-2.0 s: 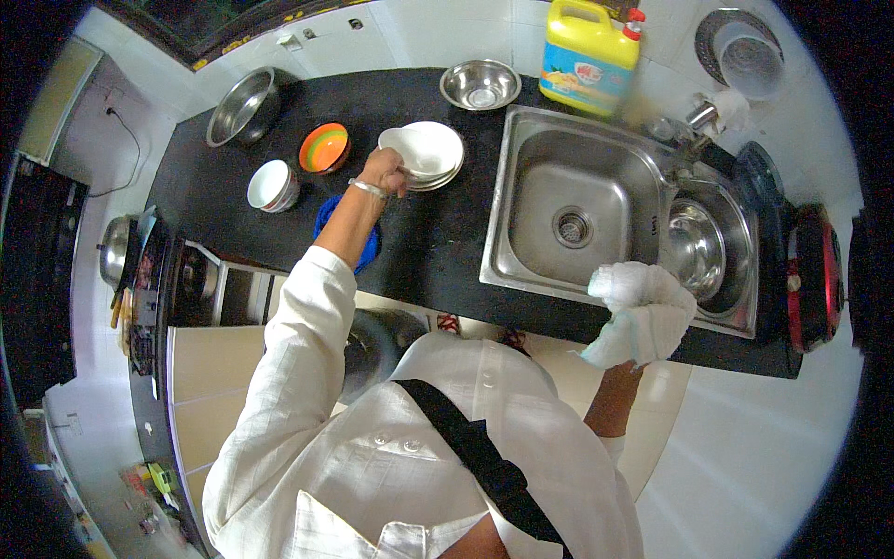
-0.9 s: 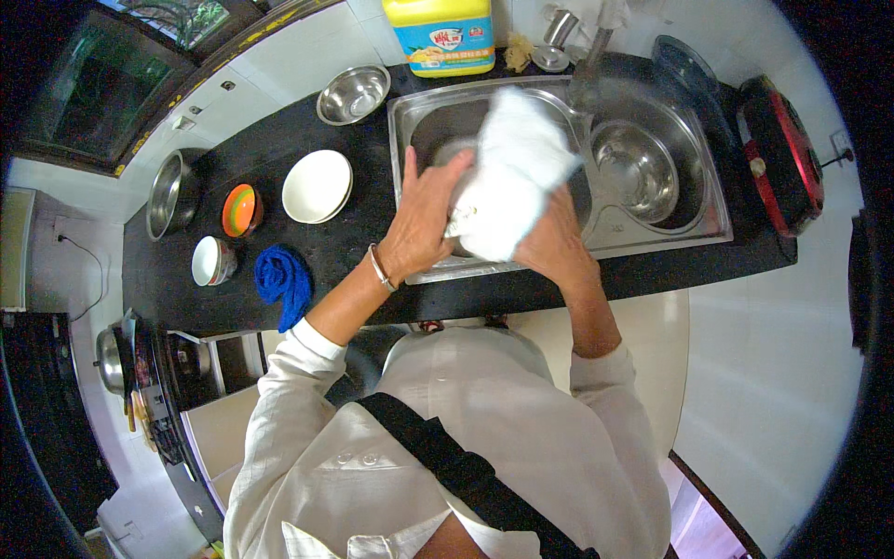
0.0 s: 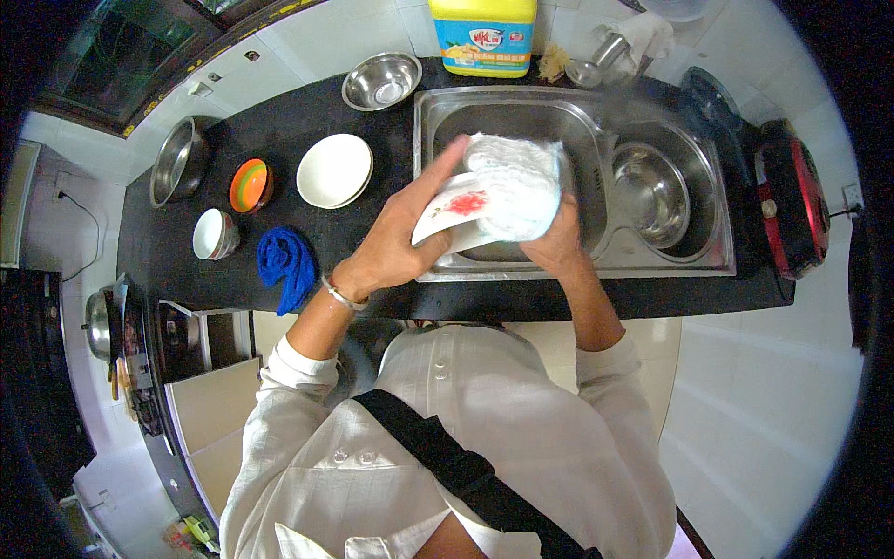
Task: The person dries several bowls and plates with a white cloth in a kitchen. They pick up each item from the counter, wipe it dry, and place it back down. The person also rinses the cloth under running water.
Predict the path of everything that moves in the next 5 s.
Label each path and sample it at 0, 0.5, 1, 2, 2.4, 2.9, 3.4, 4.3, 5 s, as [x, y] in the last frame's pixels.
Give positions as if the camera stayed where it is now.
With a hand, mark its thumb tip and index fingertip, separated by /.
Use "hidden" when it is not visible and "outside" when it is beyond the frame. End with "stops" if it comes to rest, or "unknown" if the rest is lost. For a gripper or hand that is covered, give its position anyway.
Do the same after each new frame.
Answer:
white cloth with light blue trim: [518, 186] [488, 206] [469, 203] [466, 182] [489, 208] [492, 224] [424, 193] [398, 287] [426, 286]
white ceramic bowl with red pattern: [458, 212] [446, 180] [416, 230] [425, 230] [387, 185] [406, 214] [423, 253] [364, 220] [238, 188]
left hand: [459, 226]/[451, 139] [415, 210]/[361, 138] [425, 229]/[398, 147] [397, 226]/[374, 152] [375, 216]/[382, 194] [382, 231]/[396, 218] [368, 221]/[403, 203] [309, 223]/[346, 206] [243, 199]/[246, 193]
right hand: [500, 210]/[509, 172] [489, 193]/[492, 171] [474, 220]/[465, 187] [468, 188]/[459, 164] [483, 209]/[458, 184] [450, 215]/[455, 186] [419, 216]/[411, 192] [396, 275]/[377, 270] [432, 265]/[415, 261]

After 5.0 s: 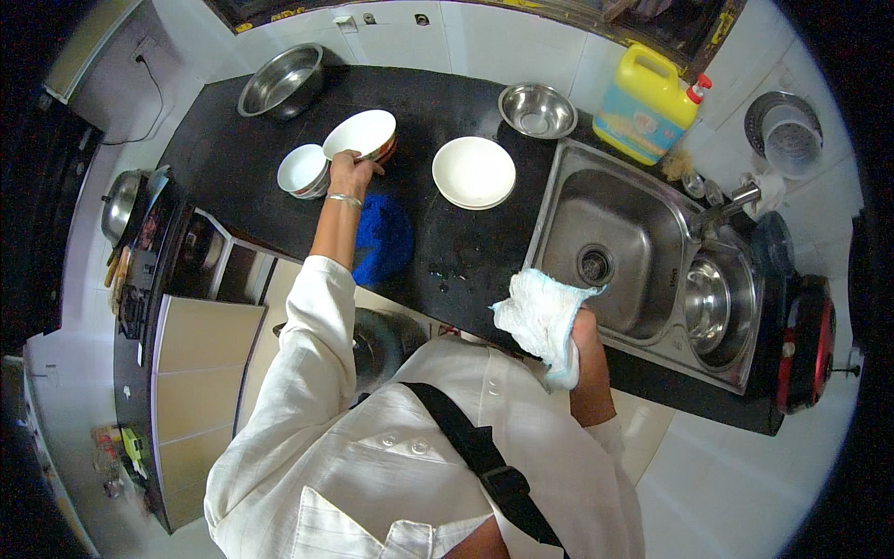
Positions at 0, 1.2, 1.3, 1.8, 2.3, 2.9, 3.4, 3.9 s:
white cloth with light blue trim: [542, 319] [586, 304] [591, 312] [633, 335] [667, 347] [651, 276] [622, 272] [624, 266]
white ceramic bowl with red pattern: [474, 170] [475, 171] [476, 171] [483, 161] [623, 215] [674, 279] [712, 263] [656, 296]
left hand: [358, 151]/[357, 146] [458, 184]/[446, 174] [455, 186]/[429, 169] [449, 170]/[452, 153] [554, 196]/[581, 160] [589, 272]/[639, 218] [625, 266]/[612, 179] [575, 266]/[591, 185]
right hand: [557, 303]/[539, 292] [591, 283]/[603, 256] [598, 286]/[611, 260] [641, 317]/[654, 288] [673, 346]/[682, 325] [631, 287]/[652, 257] [631, 264]/[643, 253] [619, 272]/[625, 246]

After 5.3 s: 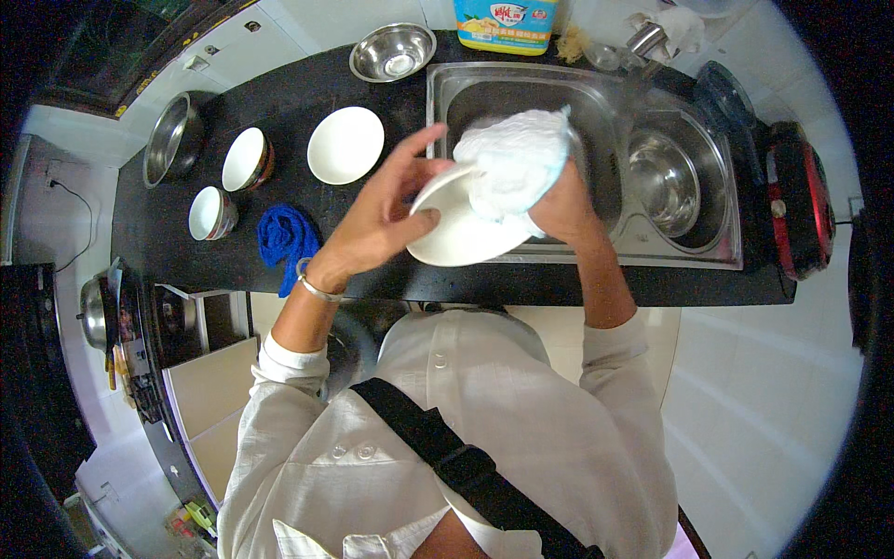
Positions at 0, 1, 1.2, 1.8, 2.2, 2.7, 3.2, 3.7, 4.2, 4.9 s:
white cloth with light blue trim: [515, 165] [501, 236] [518, 210] [449, 207] [429, 202] [448, 262] [464, 275] [475, 267] [574, 207] [600, 239]
white ceramic bowl with red pattern: [465, 219] [438, 175] [428, 182] [444, 202] [401, 194] [220, 162] [236, 158] stops
white ceramic bowl with red pattern: [345, 145] [345, 145] [345, 145] [345, 145] [345, 145] [345, 145] [345, 145] [345, 145] [339, 147] [430, 143]
left hand: [437, 215]/[438, 129] [405, 197]/[417, 184] [400, 202]/[420, 190] [388, 185]/[422, 183] [363, 185]/[391, 180] [230, 179]/[234, 173] [233, 168]/[242, 167] [240, 167]/[251, 170] [315, 161]/[322, 167] [403, 143]/[401, 114]
right hand: [504, 180]/[501, 144] [511, 181]/[478, 159] [474, 180]/[476, 165] [428, 241]/[424, 230] [421, 234]/[411, 221] [466, 260]/[437, 250] [476, 273]/[453, 258] [490, 261]/[475, 235] [577, 205]/[574, 155] [639, 218]/[623, 191]

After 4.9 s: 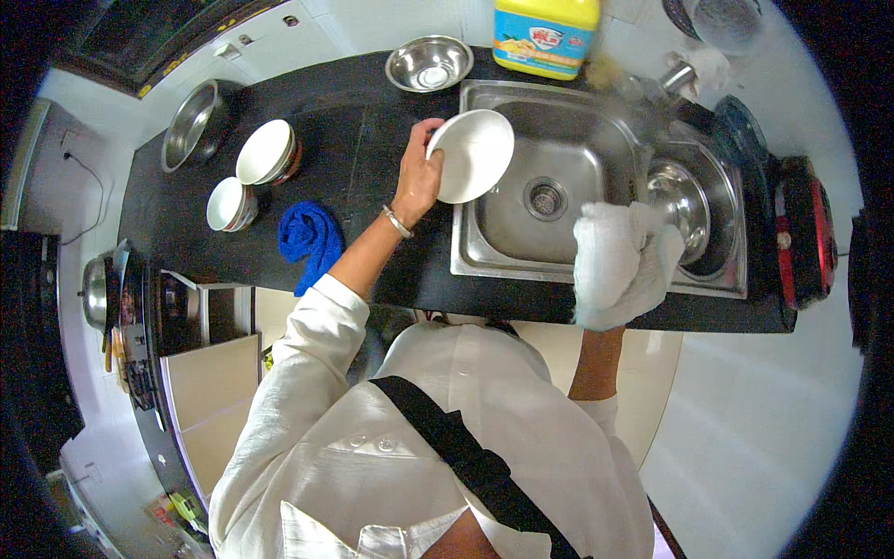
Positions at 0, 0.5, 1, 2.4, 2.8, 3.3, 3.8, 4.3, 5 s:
white cloth with light blue trim: [622, 261] [599, 203] [575, 214] [562, 201] [562, 196] [544, 194] [573, 215] [545, 234] [485, 218]
white ceramic bowl with red pattern: [469, 157] [549, 218] [584, 182] [514, 217] [543, 189] [504, 225] [489, 181] [472, 198] [489, 211]
left hand: [438, 154]/[438, 126] [548, 214]/[549, 157] [544, 200]/[505, 137] [491, 225]/[488, 136] [501, 194]/[458, 118] [474, 220]/[465, 141] [443, 200]/[458, 186] [432, 208]/[450, 196] [432, 194]/[461, 188]
right hand: [658, 243]/[645, 217] [568, 236]/[583, 201] [569, 196]/[577, 173] [552, 209]/[557, 176] [548, 186]/[569, 164] [536, 193]/[540, 166] [550, 202]/[532, 173] [505, 204]/[502, 181] [462, 256]/[466, 246]

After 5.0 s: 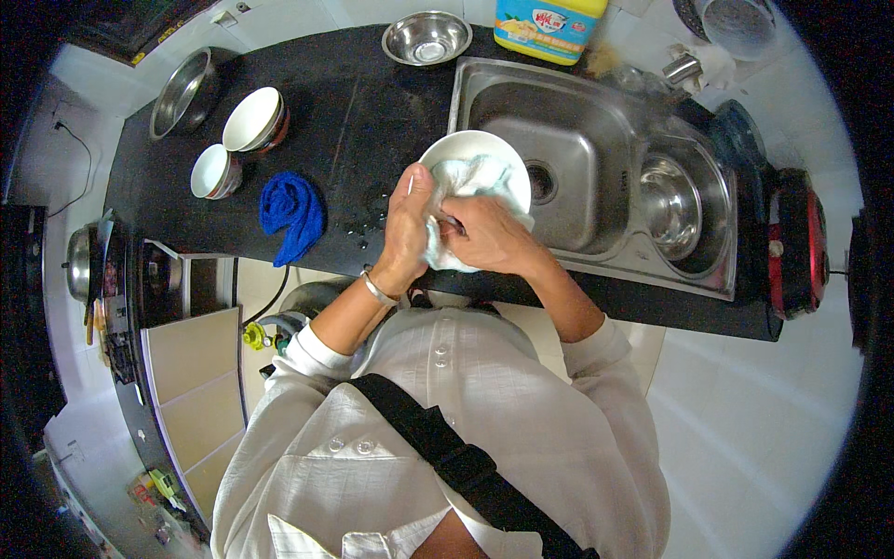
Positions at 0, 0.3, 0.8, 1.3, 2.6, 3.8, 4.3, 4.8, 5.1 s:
white cloth with light blue trim: [472, 193] [462, 169] [470, 227] [482, 249] [553, 230] [637, 176] [524, 220] [516, 292] [506, 353]
white ceramic bowl with red pattern: [476, 184] [459, 188] [373, 142] [229, 119] [247, 118] stops
left hand: [418, 163]/[449, 160] [417, 168]/[433, 160] [332, 152]/[350, 144] [228, 135]/[235, 123] [271, 154]/[268, 159] [326, 186]/[319, 166] [517, 256]/[513, 217] [509, 326]/[510, 303] [492, 358]/[501, 343]
right hand: [445, 231]/[450, 221] [444, 213]/[441, 185] [486, 221]/[464, 199] [494, 228]/[481, 216] [599, 251]/[571, 205] [652, 185]/[656, 155] [509, 246]/[512, 217] [530, 286]/[545, 243] [528, 361]/[538, 354]

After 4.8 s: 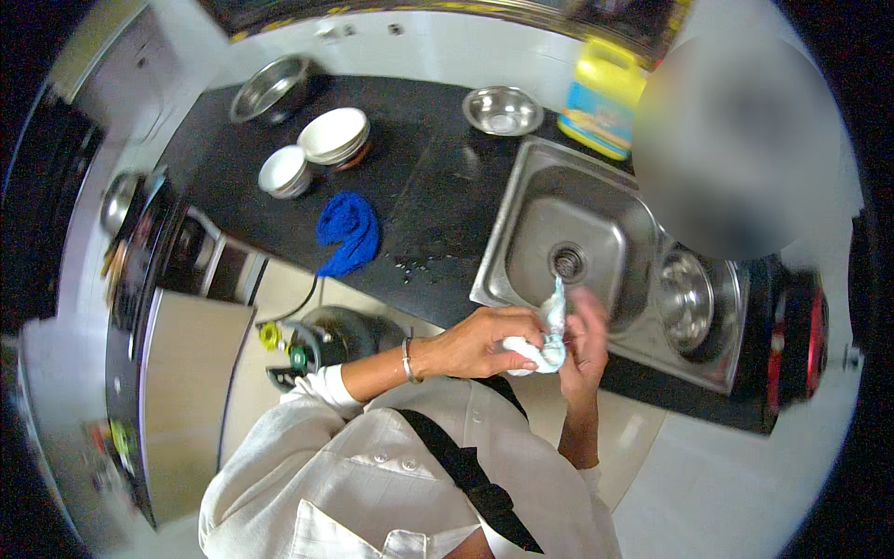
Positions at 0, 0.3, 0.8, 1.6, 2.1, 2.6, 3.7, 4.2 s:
white cloth with light blue trim: [542, 342] [520, 398] [553, 498] [606, 385] [586, 340] [591, 351] [646, 278] [641, 281]
small stainless steel bowl: [503, 110] [503, 110] [503, 110] [503, 110] [503, 110] [510, 122] [626, 266] [598, 246]
left hand: [532, 368]/[537, 349] [507, 399]/[519, 387] [548, 517]/[560, 516] [575, 451]/[600, 437] [523, 164]/[527, 142] [493, 132]/[501, 128] [613, 250]/[611, 263] [574, 223]/[582, 229]
right hand: [554, 342]/[574, 307] [537, 411]/[547, 406] [539, 506]/[542, 500] [587, 368]/[604, 356] [571, 324]/[588, 300] [576, 331]/[597, 304] [636, 256]/[644, 233] [631, 258]/[635, 235]

